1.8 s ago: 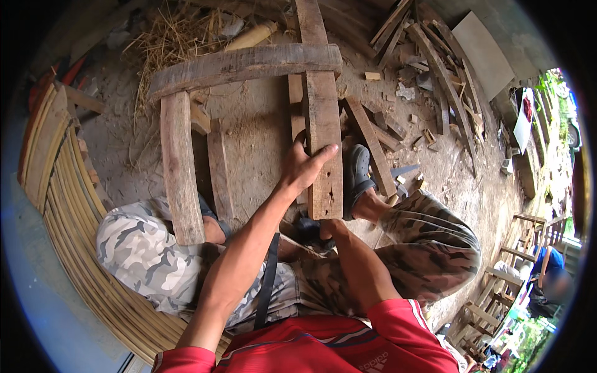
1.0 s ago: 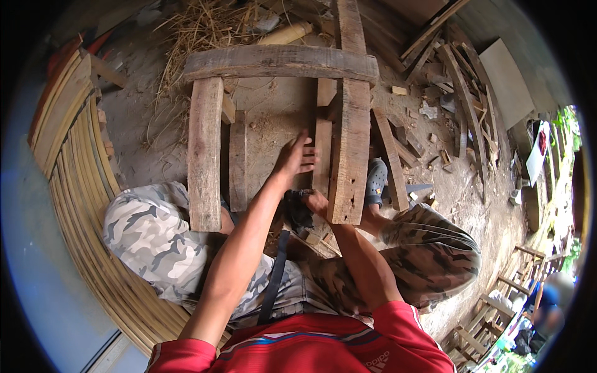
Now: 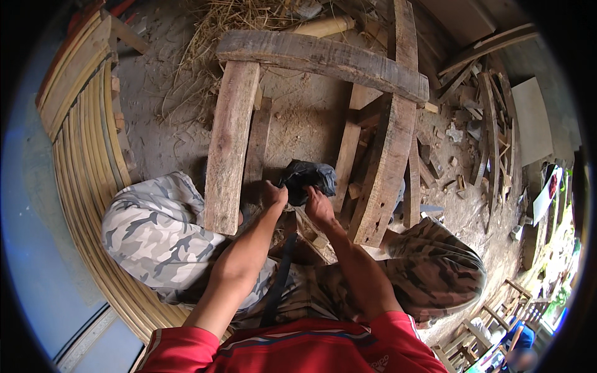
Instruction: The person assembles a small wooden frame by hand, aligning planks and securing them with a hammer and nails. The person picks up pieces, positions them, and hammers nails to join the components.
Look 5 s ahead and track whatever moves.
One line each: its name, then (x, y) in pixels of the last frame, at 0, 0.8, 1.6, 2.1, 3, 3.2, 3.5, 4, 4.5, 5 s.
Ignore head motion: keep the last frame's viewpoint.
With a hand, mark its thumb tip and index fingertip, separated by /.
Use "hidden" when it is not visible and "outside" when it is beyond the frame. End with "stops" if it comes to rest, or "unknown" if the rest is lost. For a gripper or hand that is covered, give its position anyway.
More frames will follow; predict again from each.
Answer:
claw hammer: (428, 231) (428, 231) (428, 231) (428, 231) (428, 231) (428, 231) (428, 231) (428, 231) (428, 231) (414, 231)
small metal nail: hidden hidden hidden hidden (298, 195) (291, 188) (289, 182) (286, 184) (293, 166) (287, 182)
left hand: (282, 184)/(273, 182) (294, 189)/(292, 178) (288, 205)/(284, 190) (288, 192)/(287, 185) (302, 193)/(301, 193) (297, 188)/(296, 189) (296, 182)/(294, 184) (291, 186)/(288, 188) (298, 164)/(299, 164) (298, 182)/(296, 179)
right hand: (310, 199)/(306, 188) (319, 182)/(319, 181) (301, 182)/(298, 179) (301, 185)/(301, 185) (327, 199)/(324, 200) (349, 194)/(347, 196) (359, 180)/(356, 182) (339, 198)/(340, 200) (420, 199)/(421, 201) (395, 232)/(398, 235)

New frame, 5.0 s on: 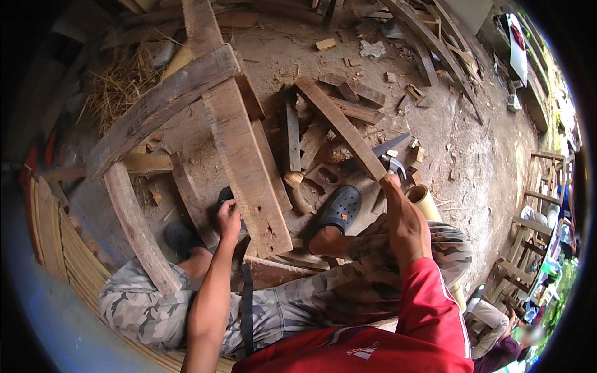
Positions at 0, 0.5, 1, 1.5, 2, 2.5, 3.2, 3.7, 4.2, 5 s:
wooden frame: (160, 104) (160, 104) (160, 104) (156, 106) (149, 113) (153, 114) (147, 117) (146, 116) (137, 121) (132, 133)
claw hammer: (394, 173) (419, 137) (81, 123) (77, 174) (67, 178) (71, 169) (71, 171) (69, 173) (61, 183) (56, 200)
small metal nail: (232, 207) (225, 184) (165, 167) (136, 189) hidden hidden hidden hidden (135, 222) (128, 226)
left hand: (240, 201)/(240, 199) (225, 179)/(226, 178) (169, 170)/(172, 171) (136, 183)/(135, 185) (132, 186)/(134, 186) (132, 196)/(136, 196) (142, 220)/(152, 210) (142, 220)/(148, 212) (137, 220)/(143, 216) (131, 225)/(136, 224)
right hand: (382, 183)/(388, 183) (404, 126)/(413, 134) (222, 39)/(242, 24) (180, 89)/(190, 68) (138, 119)/(147, 98) (138, 119)/(147, 97) (136, 119)/(145, 97) (135, 122)/(145, 100) (134, 122)/(146, 100) (137, 128)/(150, 106)

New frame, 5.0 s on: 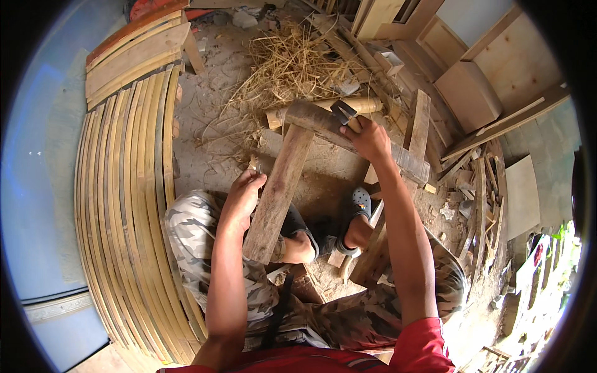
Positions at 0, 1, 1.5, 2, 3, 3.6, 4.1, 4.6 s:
claw hammer: (349, 118) (347, 122) (344, 122) (341, 123) (346, 116) (339, 92) (338, 89) (345, 87)
small metal nail: (258, 171) (279, 112) (283, 110) (283, 106) (305, 105) (307, 106) stops
left hand: (265, 175)/(267, 177) (287, 105)/(283, 109) (289, 104)/(284, 108) (290, 104)/(286, 107) (309, 109)/(307, 105) (308, 109)/(305, 107) (310, 109)/(307, 106) (311, 109)/(310, 105)
right hand: (340, 129)/(355, 127) (344, 134)/(355, 123) (344, 134)/(353, 122) (342, 134)/(352, 124) (342, 128)/(354, 118) (324, 101)/(342, 108) (329, 105)/(340, 98) (334, 101)/(347, 97)

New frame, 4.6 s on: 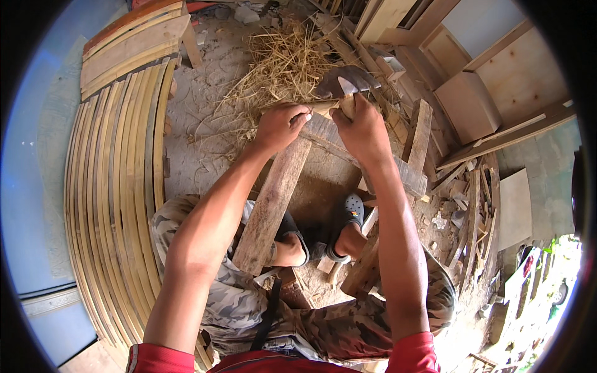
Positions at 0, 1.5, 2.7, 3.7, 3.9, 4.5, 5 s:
claw hammer: (347, 97) (331, 100) (335, 105) (337, 91) (339, 91) (343, 93) (350, 81)
right hand: (335, 112)/(348, 108) (324, 119)/(334, 115) (324, 118)/(338, 115) (331, 107)/(338, 101) (337, 107)/(342, 100) (335, 107)/(345, 104) (339, 89)/(349, 84)

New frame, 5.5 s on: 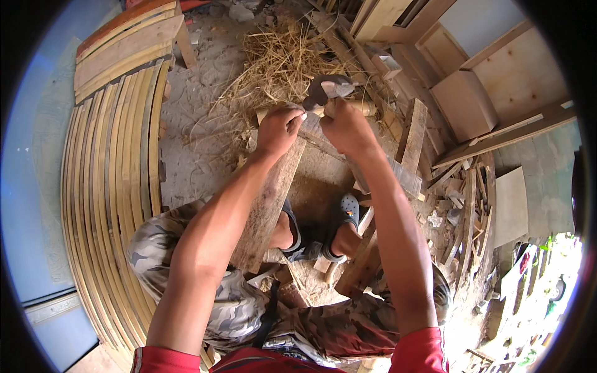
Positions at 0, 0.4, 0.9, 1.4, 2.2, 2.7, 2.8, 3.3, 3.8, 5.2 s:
claw hammer: (329, 99) (333, 99) (347, 122) (343, 123) (335, 118) (334, 118) (334, 117) (338, 119) (343, 123) (342, 118)
left hand: (302, 116)/(301, 110) (299, 117)/(300, 113) (288, 103)/(291, 105) (285, 107)/(289, 112) (282, 119)/(266, 130) (290, 120)/(280, 120) (286, 121)/(278, 120) (282, 131)/(278, 147) (307, 171)/(290, 159) (292, 110)/(281, 119)
right hand: (322, 114)/(333, 108) (327, 118)/(336, 110) (324, 144)/(348, 131) (323, 149)/(347, 131) (319, 147)/(341, 128) (317, 146)/(341, 128) (317, 145)/(340, 127) (320, 145)/(342, 128) (326, 148)/(349, 130) (326, 141)/(345, 119)

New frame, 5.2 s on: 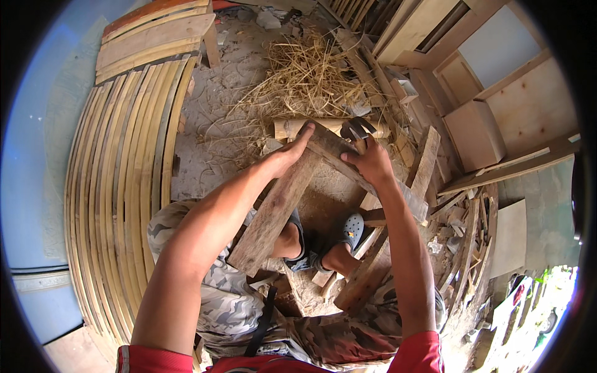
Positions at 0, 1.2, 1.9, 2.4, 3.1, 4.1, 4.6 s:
claw hammer: (359, 138) (333, 122) (334, 122) (341, 123) (338, 131) (343, 131) (338, 129)
left hand: (314, 125)/(300, 132) (300, 130)/(292, 147) (301, 133)/(285, 142) (305, 134)/(292, 143) (310, 148)/(296, 157) (303, 149)/(299, 156) (297, 150)/(293, 162)
right hand: (342, 159)/(362, 139) (323, 141)/(329, 128) (324, 139)/(334, 131) (330, 138)/(337, 128) (326, 144)/(335, 131) (329, 142)/(334, 133) (323, 138)/(329, 126)

